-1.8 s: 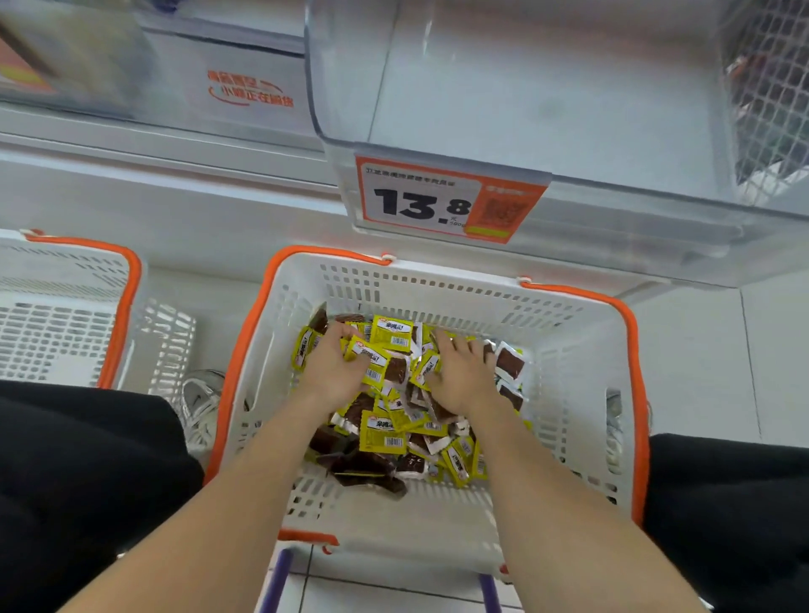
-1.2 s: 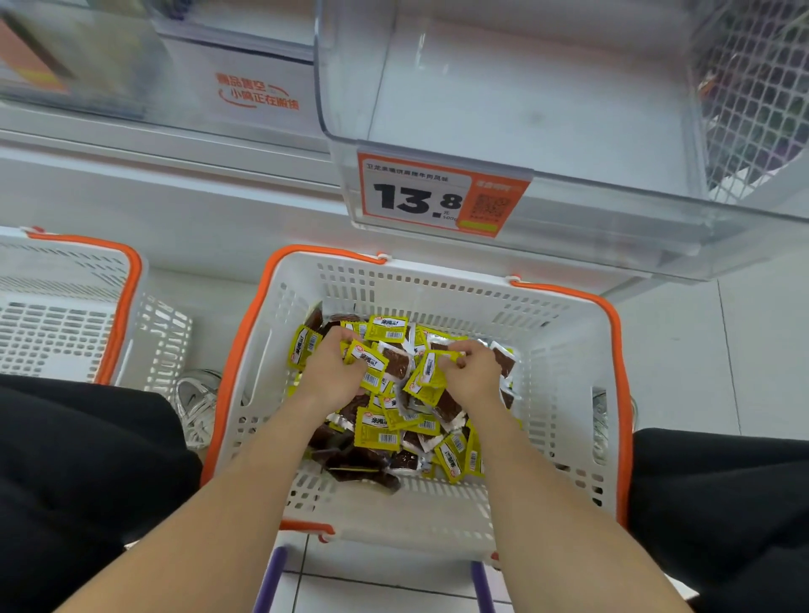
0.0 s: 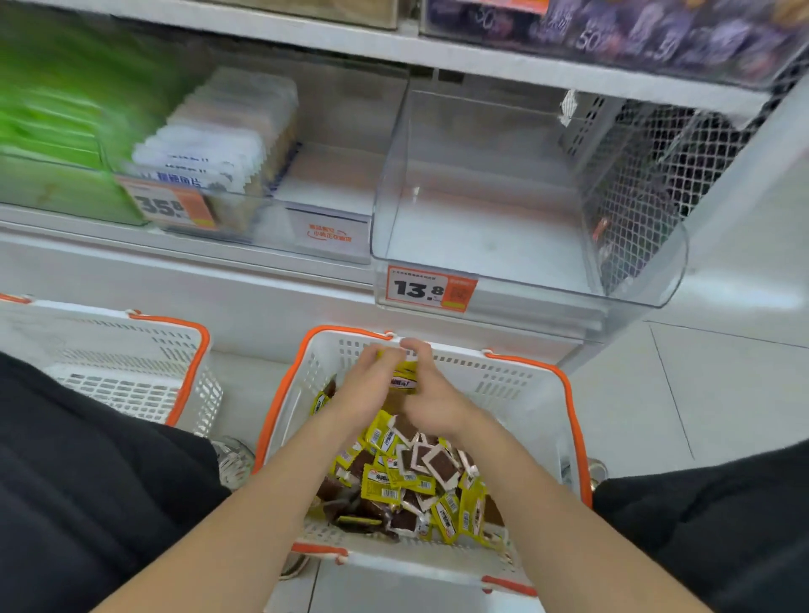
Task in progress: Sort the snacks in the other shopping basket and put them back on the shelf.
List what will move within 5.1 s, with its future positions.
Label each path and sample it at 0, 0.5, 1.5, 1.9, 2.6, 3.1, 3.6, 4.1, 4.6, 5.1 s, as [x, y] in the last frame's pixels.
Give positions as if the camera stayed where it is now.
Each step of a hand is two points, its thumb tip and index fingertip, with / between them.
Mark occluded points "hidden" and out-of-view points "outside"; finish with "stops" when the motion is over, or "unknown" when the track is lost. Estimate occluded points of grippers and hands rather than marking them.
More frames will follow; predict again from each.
stack of yellow snack packets: [401, 375] [430, 247] [462, 201] [422, 191] stops
left hand: [400, 354]/[403, 361] [429, 243]/[437, 229] [413, 168]/[395, 136] [393, 189]/[389, 160] [397, 178]/[388, 147] [383, 190]/[382, 163] [379, 197]/[384, 162] [378, 199]/[383, 167] stops
right hand: [403, 404]/[399, 347] [431, 246]/[435, 213] [457, 201]/[480, 185] [424, 199]/[431, 168] [431, 181]/[455, 182] [424, 173]/[450, 177] [425, 173]/[445, 193] [425, 167]/[443, 174] [429, 172]/[449, 199] [421, 182]/[447, 148]

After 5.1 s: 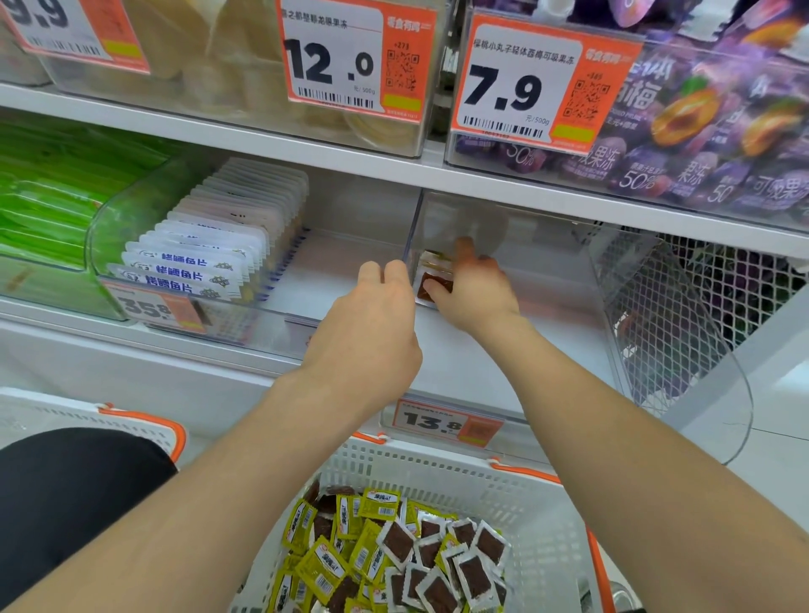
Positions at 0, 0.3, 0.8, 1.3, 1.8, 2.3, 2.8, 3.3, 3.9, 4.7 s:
stack of yellow snack packets: hidden hidden hidden hidden hidden [415, 581] [450, 535] [456, 536] [487, 504] [477, 513]
left hand: [388, 318]/[394, 291] [409, 326]/[395, 300] [370, 572]/[384, 561] outside/[398, 568] outside/[404, 591] [383, 571]/[383, 560] [456, 578]/[452, 539] [438, 532]/[422, 507] [429, 489]/[435, 449] [468, 504]/[474, 442]
right hand: [433, 280]/[461, 245] [460, 299]/[453, 305] outside outside/[410, 565] [421, 610]/[410, 595] [437, 584]/[442, 596] [438, 523]/[448, 506] [463, 536]/[474, 531] [515, 529]/[512, 509] [480, 537]/[503, 502]

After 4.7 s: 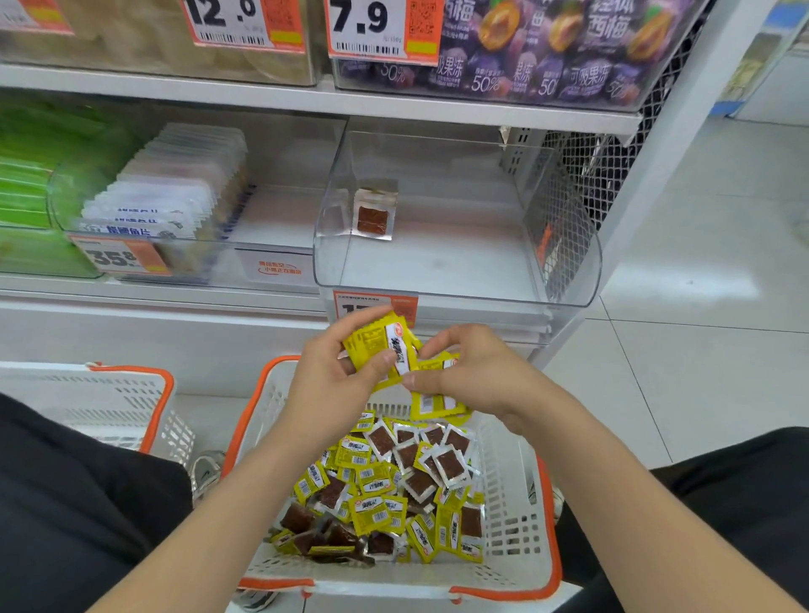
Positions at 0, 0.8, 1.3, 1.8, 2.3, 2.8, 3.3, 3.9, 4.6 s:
stack of yellow snack packets: [402, 363] [401, 362] [388, 363] [404, 317] [392, 234] [377, 258] [370, 231] stops
left hand: [393, 355]/[391, 308] [373, 372]/[376, 332] [379, 380]/[391, 326] [387, 290]/[394, 291] [367, 163]/[383, 230] [332, 240]/[318, 227] [329, 239]/[318, 222] [340, 262]/[322, 276] [330, 459]/[344, 437]
right hand: [403, 376]/[423, 355] [415, 350]/[422, 291] [396, 369]/[382, 305] [404, 346]/[397, 297] [375, 251]/[382, 221] [375, 259]/[386, 241] [365, 229]/[394, 206] [390, 210]/[386, 195] [431, 464]/[427, 471]

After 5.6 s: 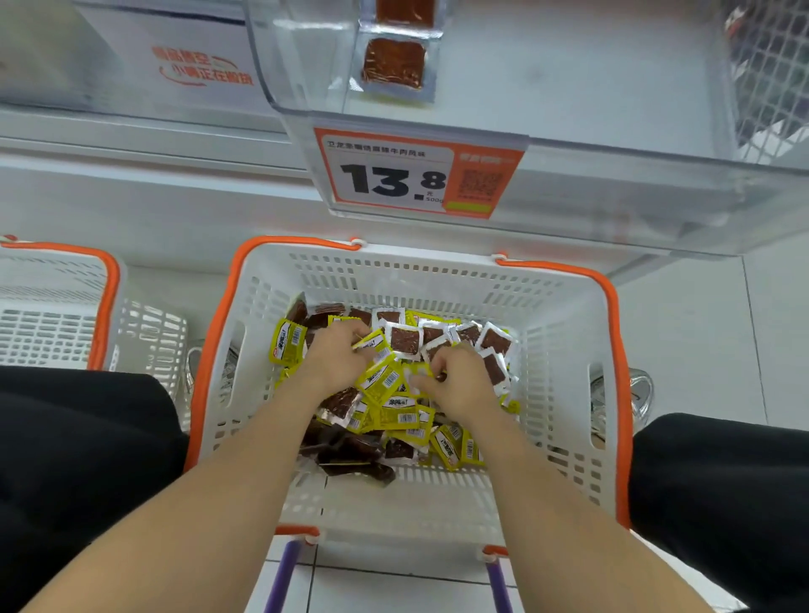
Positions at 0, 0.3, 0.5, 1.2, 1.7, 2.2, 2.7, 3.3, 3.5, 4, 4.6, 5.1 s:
stack of yellow snack packets: [372, 345] [394, 351] [357, 335] [385, 369] [398, 384] [400, 391] [399, 345] [385, 348] [379, 334] [417, 303] [445, 195] [424, 128]
left hand: [371, 348]/[369, 343] [388, 353]/[388, 343] [347, 339]/[347, 321] [351, 357]/[357, 321] [345, 381]/[395, 355] [353, 382]/[399, 350] [364, 355]/[373, 307] [393, 375]/[404, 317] [372, 362]/[399, 293] [410, 317]/[420, 237] [399, 176]/[387, 31] [405, 77]/[518, 106]
right hand: [409, 382]/[437, 378] [404, 366]/[410, 373] [393, 372]/[405, 359] [413, 398]/[411, 380] [423, 395]/[422, 386] [417, 432]/[411, 406] [413, 362]/[405, 338] [396, 414]/[394, 252] [450, 406]/[410, 308] [482, 300]/[417, 273] [451, 211]/[523, 119] unknown

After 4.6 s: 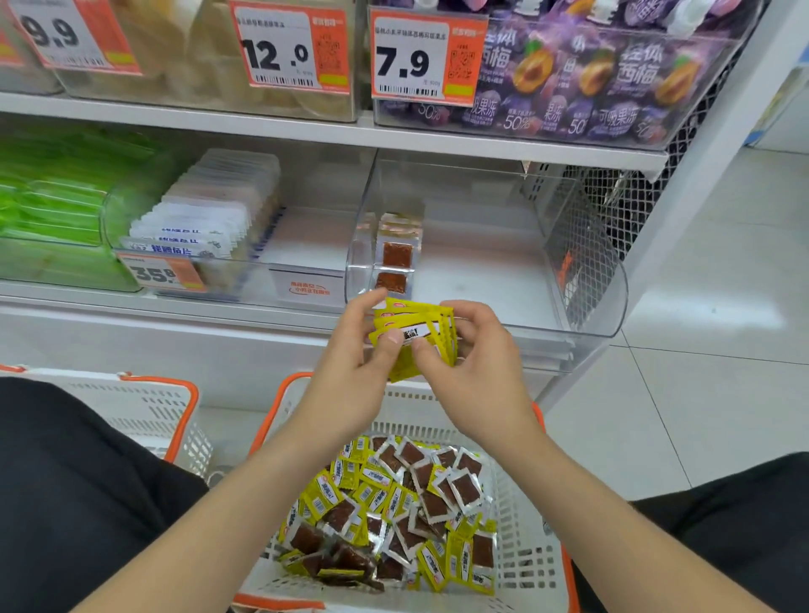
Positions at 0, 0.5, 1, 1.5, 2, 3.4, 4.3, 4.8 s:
stack of yellow snack packets: [413, 337] [405, 317] [447, 256] [457, 290] [468, 306] [393, 263] stops
single brown snack packet: [392, 283] [392, 283] [392, 283] [408, 293] [424, 303] hidden hidden hidden
left hand: [397, 330]/[394, 292] [400, 309]/[429, 312] [368, 262]/[375, 265] [396, 276]/[404, 278] [404, 299]/[412, 289] [361, 247]/[347, 245] [381, 428]/[371, 438] [364, 472]/[373, 458]
right hand: [414, 341]/[435, 314] [426, 329]/[422, 249] [453, 267]/[455, 210] [461, 288]/[469, 281] [479, 306]/[463, 287] [390, 272]/[401, 268] [421, 435]/[425, 444] [463, 494]/[465, 499]

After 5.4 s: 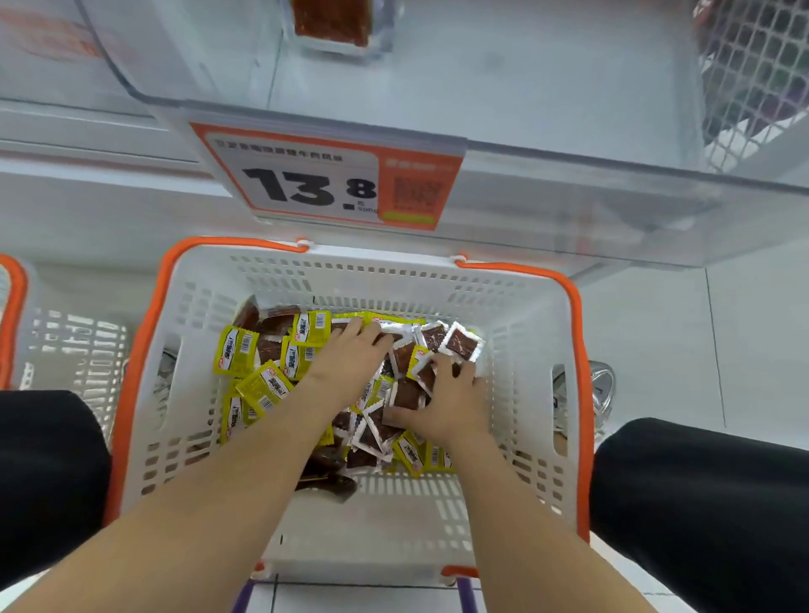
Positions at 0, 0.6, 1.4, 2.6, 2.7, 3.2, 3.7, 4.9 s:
bunch of yellow snack packets: hidden hidden [376, 371] [369, 369] [375, 355] [383, 375] [375, 330] [389, 338]
left hand: [354, 372]/[385, 335] [370, 387]/[406, 343] [351, 359]/[344, 335] [340, 345]/[373, 291] [316, 315]/[343, 271] [372, 355]/[408, 306] [351, 342]/[350, 258] [324, 351]/[349, 263]
right hand: [385, 412]/[431, 365] [410, 415]/[421, 382] [410, 362]/[403, 345] [384, 398]/[395, 310] [464, 375]/[421, 287] [398, 337]/[416, 306] [417, 306]/[469, 232] [450, 336]/[436, 308]

